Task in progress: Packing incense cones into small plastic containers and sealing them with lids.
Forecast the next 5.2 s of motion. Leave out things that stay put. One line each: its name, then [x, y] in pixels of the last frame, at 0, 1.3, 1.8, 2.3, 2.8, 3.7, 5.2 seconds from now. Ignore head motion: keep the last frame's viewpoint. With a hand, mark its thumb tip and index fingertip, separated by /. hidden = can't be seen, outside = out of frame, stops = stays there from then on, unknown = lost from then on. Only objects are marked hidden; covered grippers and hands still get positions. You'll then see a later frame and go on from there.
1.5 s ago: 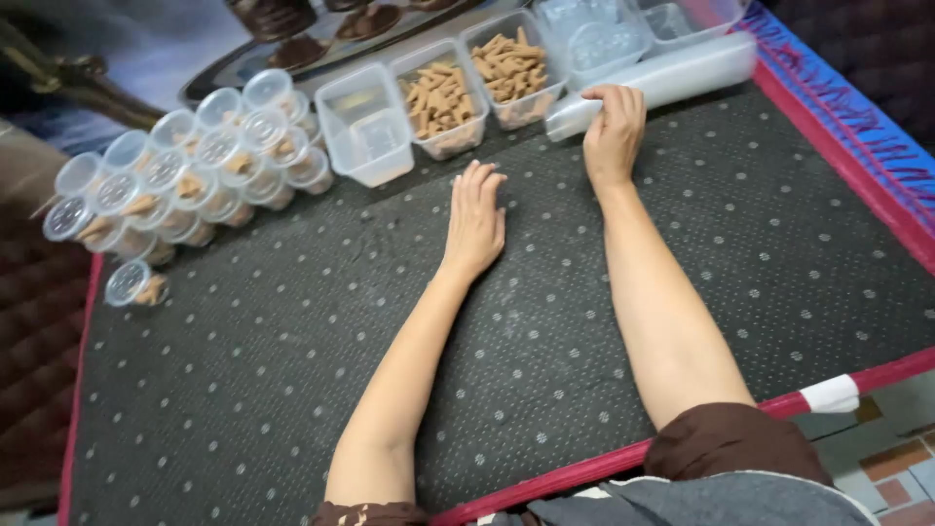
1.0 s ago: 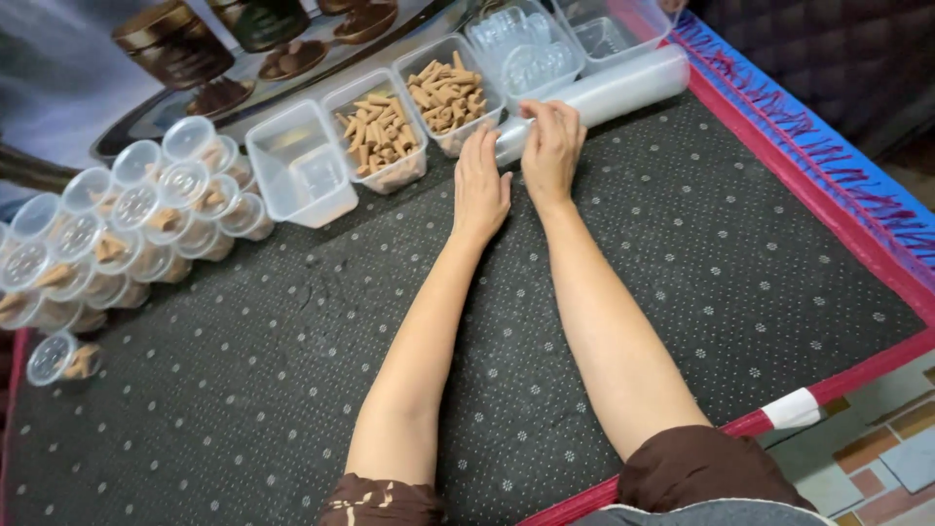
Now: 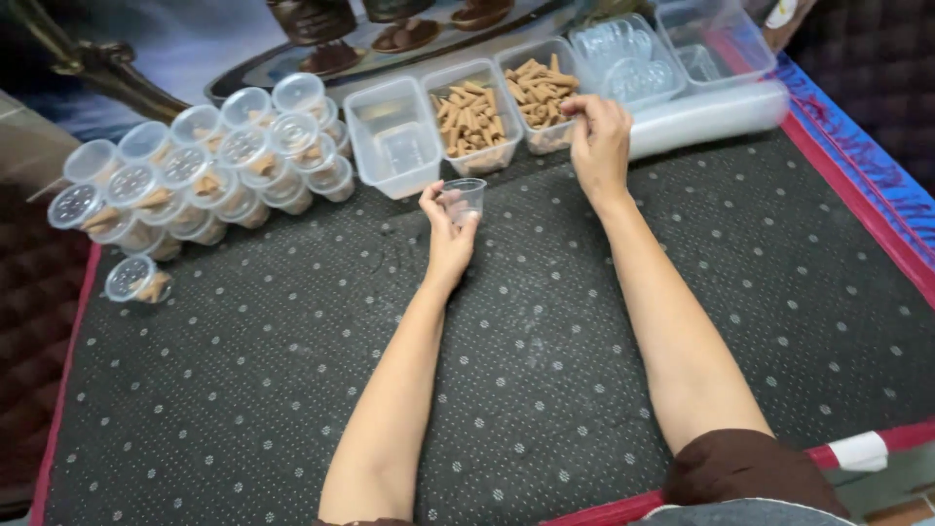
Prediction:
brown incense cone: hidden [441, 175] [450, 194] [459, 211] stops
brown incense cone: hidden hidden hidden hidden hidden [451, 183] [458, 208]
right hand: [583, 119]/[565, 110] [458, 174]/[454, 171] [462, 203]/[465, 207] [455, 143]/[475, 149] [443, 161]/[469, 169] [462, 178]/[455, 181] [464, 124]/[469, 130]

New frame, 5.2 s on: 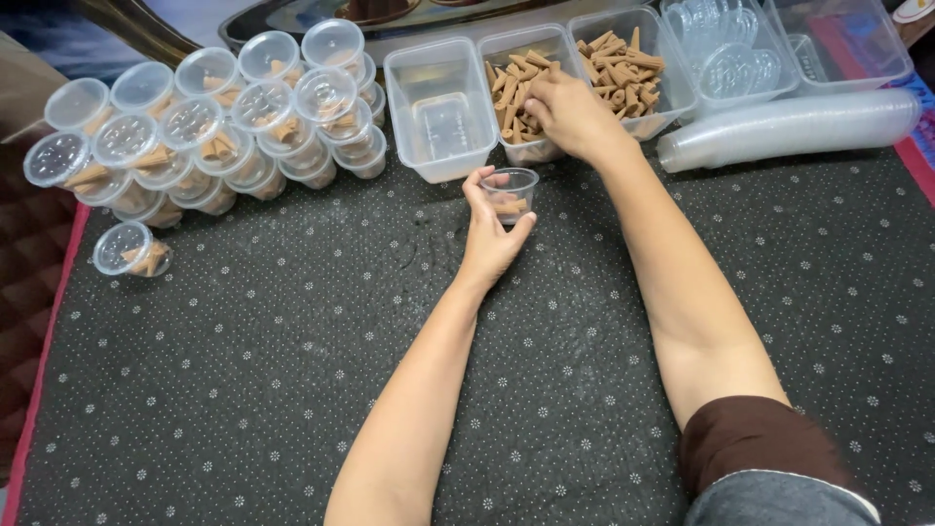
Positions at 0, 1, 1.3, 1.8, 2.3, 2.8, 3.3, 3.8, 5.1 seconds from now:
brown incense cone: hidden [527, 102] [518, 179] [515, 189] [513, 200] [511, 199] [511, 197] [505, 196] hidden
right hand: [525, 101]/[528, 108] [533, 111]/[521, 98] [533, 181]/[520, 181] [519, 198]/[519, 198] [539, 83]/[543, 91] [535, 104]/[507, 91] [563, 102]/[537, 91] [514, 131]/[508, 117] [731, 47]/[730, 27]

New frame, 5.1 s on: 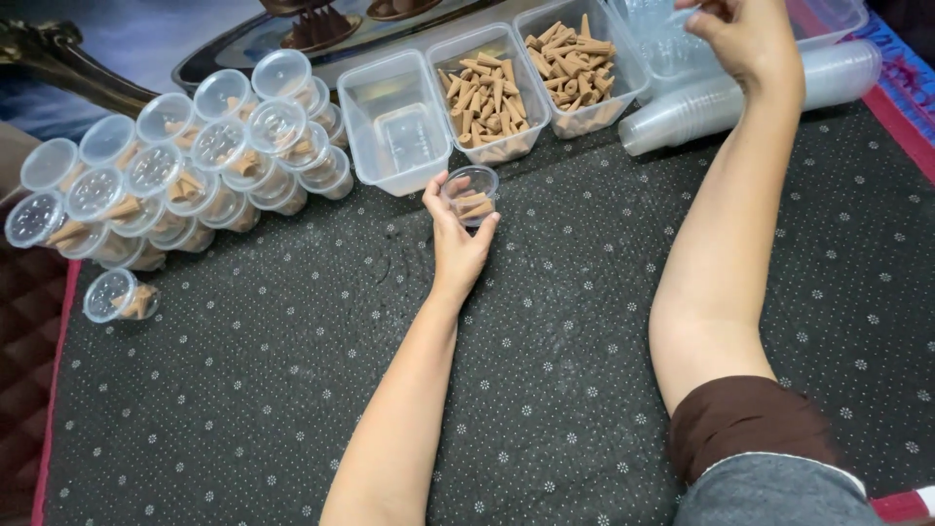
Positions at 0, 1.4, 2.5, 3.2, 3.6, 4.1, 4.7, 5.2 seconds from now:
small clear plastic cup: [470, 196] [394, 311] [396, 312] [390, 308] [386, 312] [369, 302] [371, 323] [368, 317]
round clear plastic lid: hidden [394, 295] [399, 299] [390, 303] [384, 308] [367, 296] [369, 320] [365, 313]
brown incense cone: [475, 210] [399, 328] hidden hidden hidden hidden hidden hidden
left hand: [493, 212]/[448, 174] [428, 328]/[355, 292] [424, 326]/[380, 300] [382, 317]/[365, 312] [379, 321]/[355, 301] [369, 312]/[338, 299] [342, 316]/[348, 301] [336, 316]/[338, 293]
right hand: [684, 20]/[680, 1] [397, 272]/[383, 263] [387, 279]/[374, 274] [393, 278]/[395, 257] [385, 286]/[384, 272] [382, 284]/[370, 251] [375, 297]/[356, 280] [382, 287]/[360, 273]

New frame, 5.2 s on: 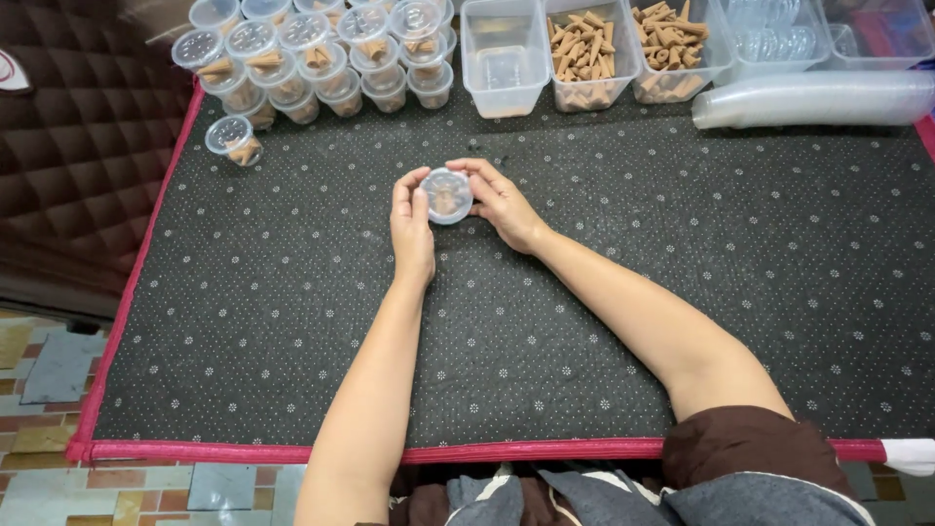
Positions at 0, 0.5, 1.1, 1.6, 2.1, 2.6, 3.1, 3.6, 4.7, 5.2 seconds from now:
small clear plastic cup: [446, 199] [450, 207] [455, 203] [458, 207] [468, 196] [470, 195] [471, 200] [474, 198] [473, 199] [469, 205]
round clear plastic lid: [444, 194] [450, 204] [455, 199] [458, 205] [468, 192] [469, 190] [471, 197] [474, 195] [473, 196] [469, 204]
left hand: [420, 189]/[426, 171] [423, 187]/[438, 176] [428, 190]/[418, 170] [435, 190]/[421, 172] [465, 196]/[423, 174] [466, 201]/[427, 177] [461, 200]/[430, 180] [473, 208]/[439, 180] [464, 202]/[446, 185] [452, 196]/[448, 186]
right hand: [467, 173]/[449, 160] [459, 178]/[440, 166] [467, 176]/[458, 166] [468, 175]/[463, 165] [476, 167]/[468, 160] [473, 169]/[471, 160] [474, 173]/[469, 170] [480, 166]/[476, 163] [475, 171]/[474, 168] [471, 178]/[470, 175]

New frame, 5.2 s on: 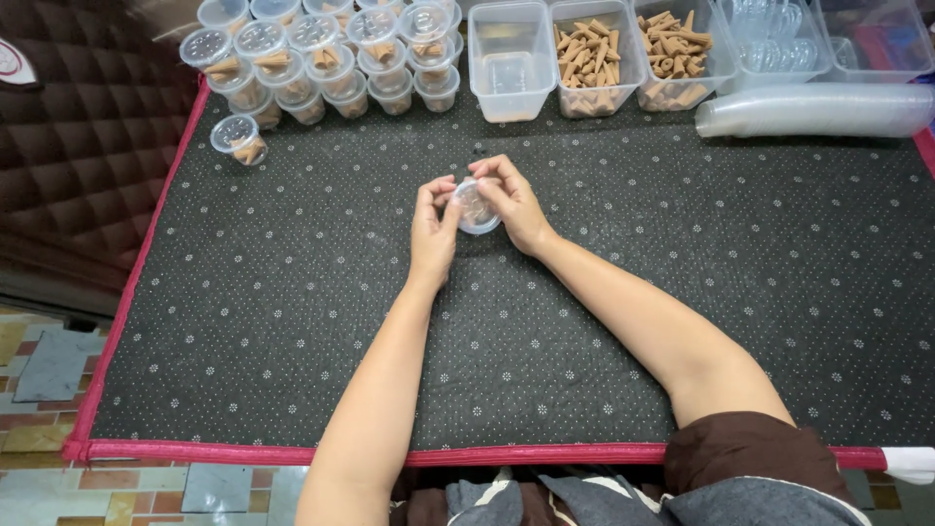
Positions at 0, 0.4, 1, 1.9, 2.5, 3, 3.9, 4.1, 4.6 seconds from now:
small clear plastic cup: [475, 207] [479, 200] [474, 204] [480, 202] [471, 216] [469, 214] [466, 188] [437, 178] [263, 146]
round clear plastic lid: [475, 206] [479, 198] [474, 202] [480, 200] [471, 213] [469, 210] [466, 181] [434, 171] [259, 137]
left hand: [458, 198]/[454, 188] [474, 207]/[455, 186] [454, 198]/[455, 182] [474, 209]/[454, 188] [448, 192]/[461, 187] [443, 192]/[459, 183] [472, 211]/[444, 203] [447, 204]/[418, 187] [289, 175]/[244, 153]
right hand: [478, 180]/[477, 177] [485, 172]/[482, 169] [480, 175]/[474, 169] [483, 173]/[476, 169] [473, 183]/[466, 183] [470, 187]/[466, 181] [487, 160]/[483, 165] [460, 152]/[451, 157] [278, 156]/[278, 126]

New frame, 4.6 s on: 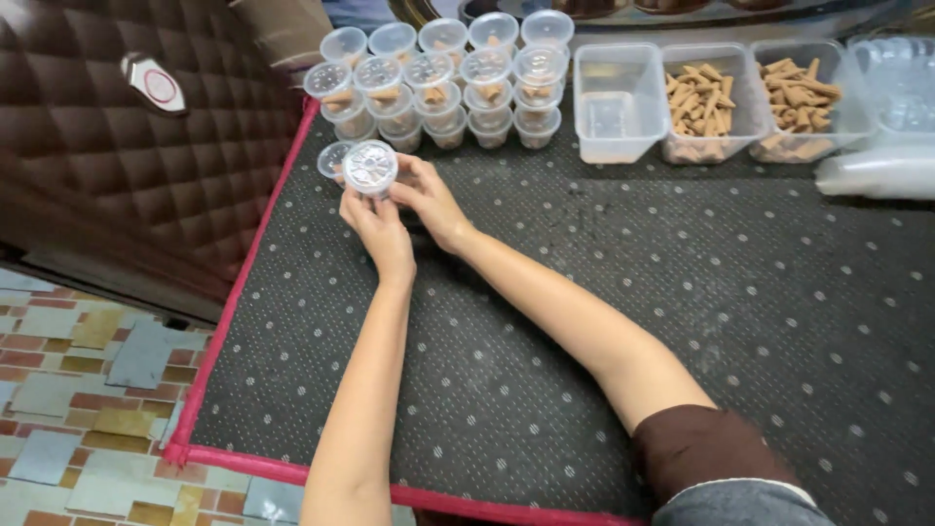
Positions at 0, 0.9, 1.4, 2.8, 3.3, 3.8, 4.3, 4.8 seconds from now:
small clear plastic cup: [371, 174] [329, 145] stops
round clear plastic lid: [370, 165] [322, 135] [323, 143] stops
small clear plastic cup: hidden hidden hidden [826, 175] [722, 191] [659, 181] stops
left hand: [388, 200]/[351, 177] [362, 192]/[315, 164] [367, 200]/[307, 168] [801, 196]/[832, 154] [719, 213]/[729, 162] [670, 201]/[647, 163] [676, 200]/[653, 163] [682, 194]/[646, 146]
right hand: [383, 183]/[384, 154] [351, 174]/[342, 135] [366, 176]/[359, 136] [871, 167]/[873, 160] [879, 166]/[874, 160] [783, 118]/[773, 114] [691, 110]/[706, 92] [676, 139]/[664, 131]

